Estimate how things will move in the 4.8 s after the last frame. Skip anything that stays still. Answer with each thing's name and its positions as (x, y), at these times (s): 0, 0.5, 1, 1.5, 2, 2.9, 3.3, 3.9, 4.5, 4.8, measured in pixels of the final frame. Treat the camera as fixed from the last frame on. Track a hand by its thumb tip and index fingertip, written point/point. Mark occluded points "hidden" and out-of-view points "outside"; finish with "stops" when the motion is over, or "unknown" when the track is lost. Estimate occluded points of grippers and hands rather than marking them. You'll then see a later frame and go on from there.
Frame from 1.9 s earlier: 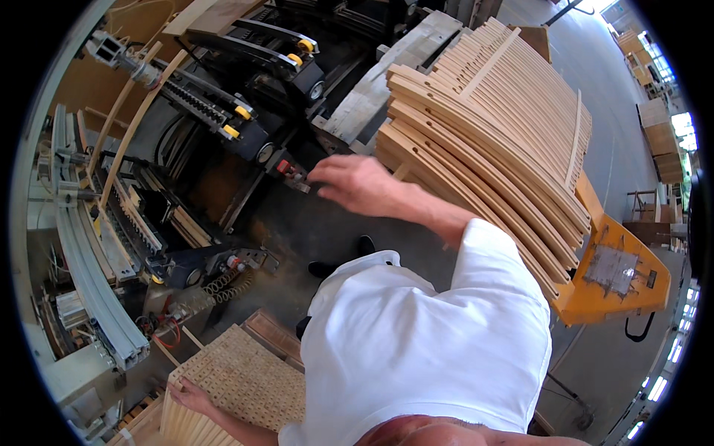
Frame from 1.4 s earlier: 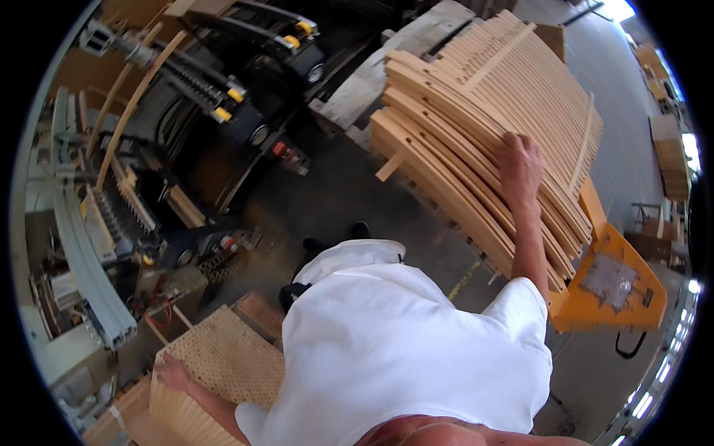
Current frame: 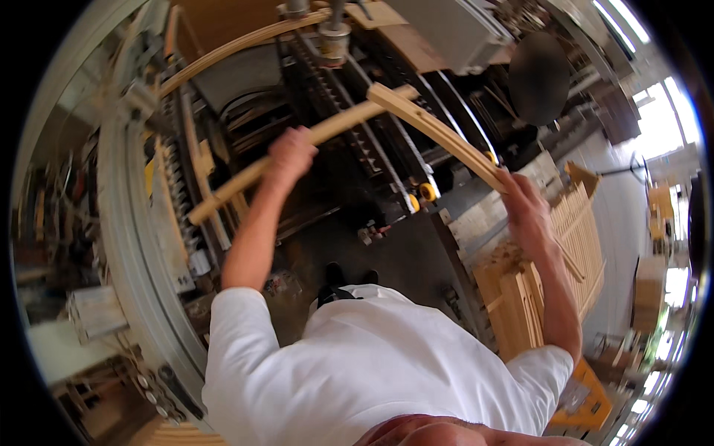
curved wooden slat: (299, 143) (332, 268) (318, 336) (320, 347) outside (178, 416) hidden hidden hidden hidden
curved wooden slat: (491, 173) (293, 110) (269, 92) (269, 91) (263, 93) (263, 98) (263, 98) (263, 98) (263, 98) (278, 87)
curved wooden slat: hidden hidden hidden hidden hidden hidden hidden (561, 305) (533, 249) (502, 227)
left hand: (312, 150)/(305, 139) (348, 270)/(340, 255) (332, 340)/(316, 333) (336, 361)/(317, 356) outside (160, 421)/(164, 425) (224, 441)/(209, 434) (422, 305)/(419, 298) (318, 155)/(309, 142) (288, 99)/(274, 76)
right hand: (509, 200)/(503, 175) (282, 117)/(262, 114) (255, 98)/(247, 95) (253, 98)/(244, 96) (246, 105)/(239, 93) (368, 282)/(362, 274) (416, 323)/(409, 312) (561, 312)/(564, 307) (550, 278)/(551, 267) (520, 253)/(523, 239)

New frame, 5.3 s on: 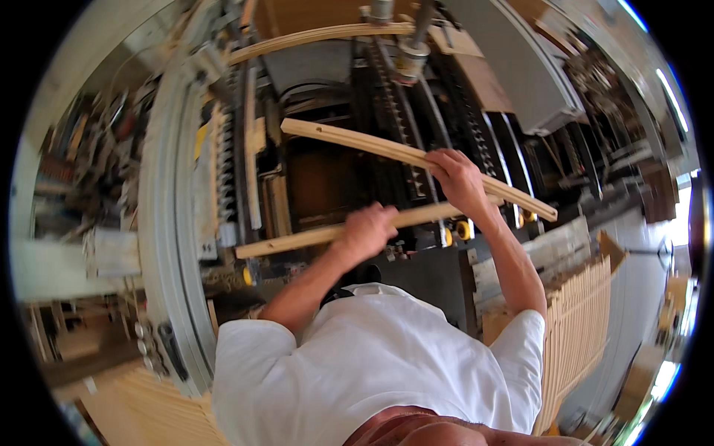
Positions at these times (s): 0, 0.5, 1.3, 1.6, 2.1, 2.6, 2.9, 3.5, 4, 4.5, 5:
curved wooden slat: (368, 226) (351, 296) (321, 357) (266, 411) (182, 430) (157, 380) hidden hidden hidden hidden hidden
curved wooden slat: (430, 162) (344, 96) (338, 86) (333, 86) (335, 79) (335, 79) (335, 79) (335, 79) (335, 79) (334, 87) (361, 243)
curved wooden slat: hidden hidden hidden hidden hidden hidden hidden (540, 388) (547, 381) (523, 311) (425, 160)
left hand: (392, 232)/(391, 217) (364, 296)/(355, 280) (330, 369)/(310, 361) outside/(276, 443) (161, 425)/(165, 423) (137, 371)/(143, 376) (171, 382)/(155, 377) (420, 349)/(420, 340) (423, 295)/(422, 287) (338, 104)/(329, 80) (383, 245)/(383, 227)
right hand: (435, 169)/(429, 156) (337, 98)/(329, 93) (333, 89)/(327, 84) (331, 87)/(326, 83) (303, 186)/(298, 175) (361, 284)/(359, 272) (374, 319)/(371, 305) (526, 378)/(536, 373) (539, 394)/(547, 388) (525, 331)/(534, 315) (424, 165)/(413, 149)

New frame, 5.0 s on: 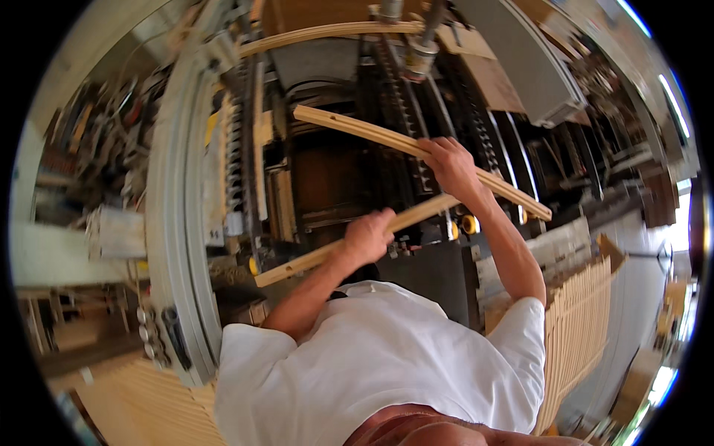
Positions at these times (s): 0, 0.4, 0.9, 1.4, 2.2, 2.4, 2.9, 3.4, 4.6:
curved wooden slat: (368, 235) (343, 284) (320, 328) (309, 361) (169, 419) outside (166, 407) (157, 391) hidden
curved wooden slat: (433, 154) (351, 95) (340, 83) (344, 83) (341, 77) stops
left hand: (390, 238)/(390, 220) (353, 291)/(346, 272) (329, 334)/(314, 321) (319, 382)/(297, 368) (175, 420)/(176, 420) outside (151, 400)/(155, 402) (137, 375)/(136, 381) (422, 321)/(421, 310)
right hand: (432, 159)/(421, 142) (338, 98)/(329, 92) (329, 89)/(329, 82) (330, 88)/(329, 80) (336, 207)/(332, 198) (347, 249)/(344, 240) (319, 319)/(315, 313) (389, 324)/(389, 315) (539, 383)/(546, 382)

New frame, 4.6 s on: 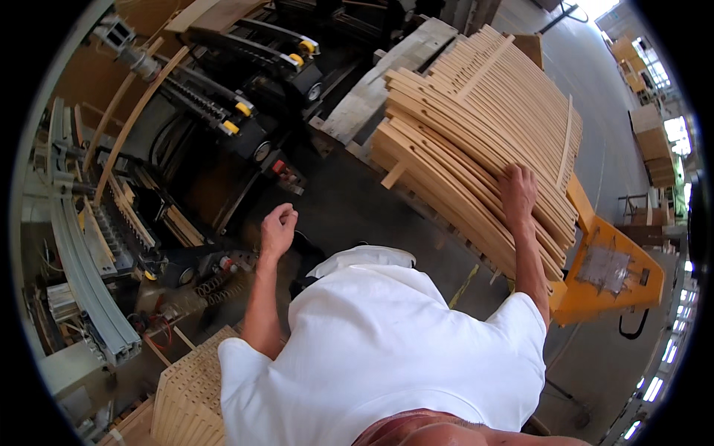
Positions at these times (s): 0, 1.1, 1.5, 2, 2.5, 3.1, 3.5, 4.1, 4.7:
curved wooden slat: (132, 120) (184, 172) (198, 234) (202, 298) (214, 326) outside (214, 443) hidden hidden
curved wooden slat: (508, 169) (196, 97) (145, 128) (137, 123) (140, 121) (133, 122) stops
left hand: (295, 213)/(290, 206) (198, 166)/(191, 161) (216, 225)/(211, 218) (218, 295)/(210, 292) (234, 339)/(225, 338) outside (198, 440)/(212, 444) (180, 428)/(176, 433) (294, 216)/(292, 209)
right hand: (505, 177)/(510, 169) (204, 96)/(194, 91) (143, 133)/(136, 135) (136, 126)/(133, 127) (139, 126)/(135, 126) (123, 170)/(118, 166) (191, 229)/(187, 226) (261, 216)/(251, 211) (494, 159)/(500, 152)

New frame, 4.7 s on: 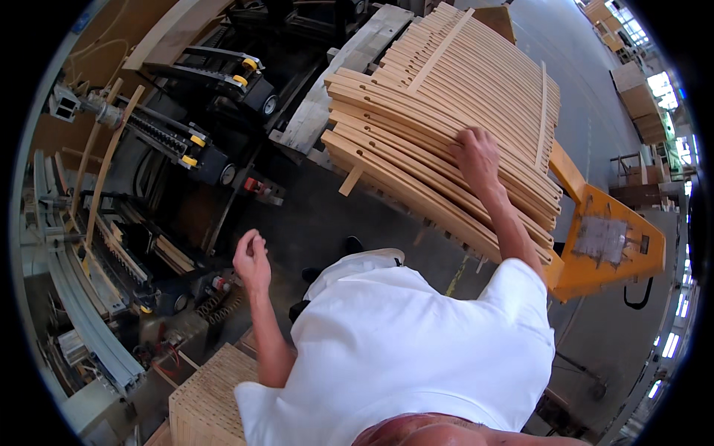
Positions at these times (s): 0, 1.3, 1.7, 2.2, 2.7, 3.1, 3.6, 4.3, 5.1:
curved wooden slat: (106, 162) (119, 176) (174, 235) (194, 295) (207, 323) (213, 357) outside outside hidden
curved wooden slat: (469, 145) (198, 120) (124, 159) (109, 163) (108, 169) stops
left hand: (258, 237)/(256, 230) (123, 180)/(115, 174) (182, 227)/(177, 218) (205, 294)/(198, 288) (222, 323)/(212, 321) (234, 362)/(222, 363) outside outside (208, 416)/(200, 426)
right hand: (453, 144)/(458, 137) (205, 122)/(187, 114) (127, 161)/(120, 163) (112, 167)/(109, 167) (110, 173)/(108, 174) (109, 172)/(107, 173) (101, 232)/(96, 229) (212, 252)/(208, 247) (276, 251)/(268, 247)

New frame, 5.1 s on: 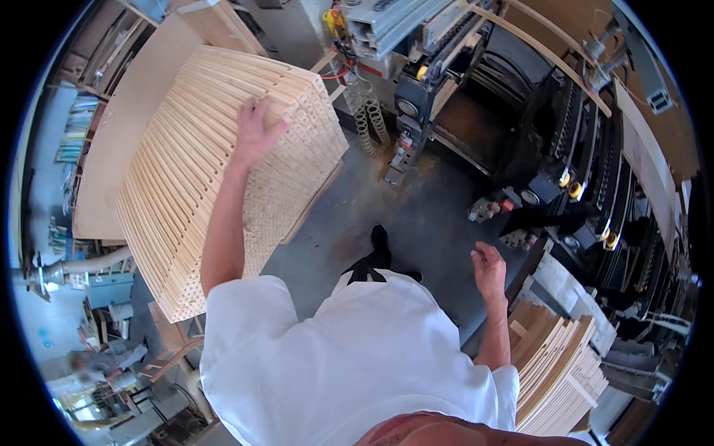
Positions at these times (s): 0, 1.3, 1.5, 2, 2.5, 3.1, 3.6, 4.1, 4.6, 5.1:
curved wooden slat: (547, 52) (547, 52) (547, 52) (547, 52) (536, 81) (480, 134) (418, 154) (425, 156) (253, 124) (188, 170)
curved wooden slat: hidden (522, 416) (526, 413) (566, 379) (603, 190) (551, 63) (548, 54) (547, 54) (548, 52) (542, 39)
left hand: (279, 116)/(261, 98) (475, 250)/(479, 238) (470, 232)/(472, 222) (536, 83)/(538, 71) (537, 94)/(539, 86) (483, 151)/(481, 139) (418, 171)/(407, 159) (419, 176)/(409, 158) (270, 197)/(259, 192) (175, 151)/(178, 165)
right hand: (475, 253)/(478, 245) (519, 409)/(524, 412) (518, 414)/(520, 419) (553, 398)/(567, 394) (602, 207)/(610, 202) (540, 63)/(541, 57) (539, 55)/(541, 52) (540, 55)/(541, 53) (534, 43)/(541, 37) (462, 95)/(461, 88)

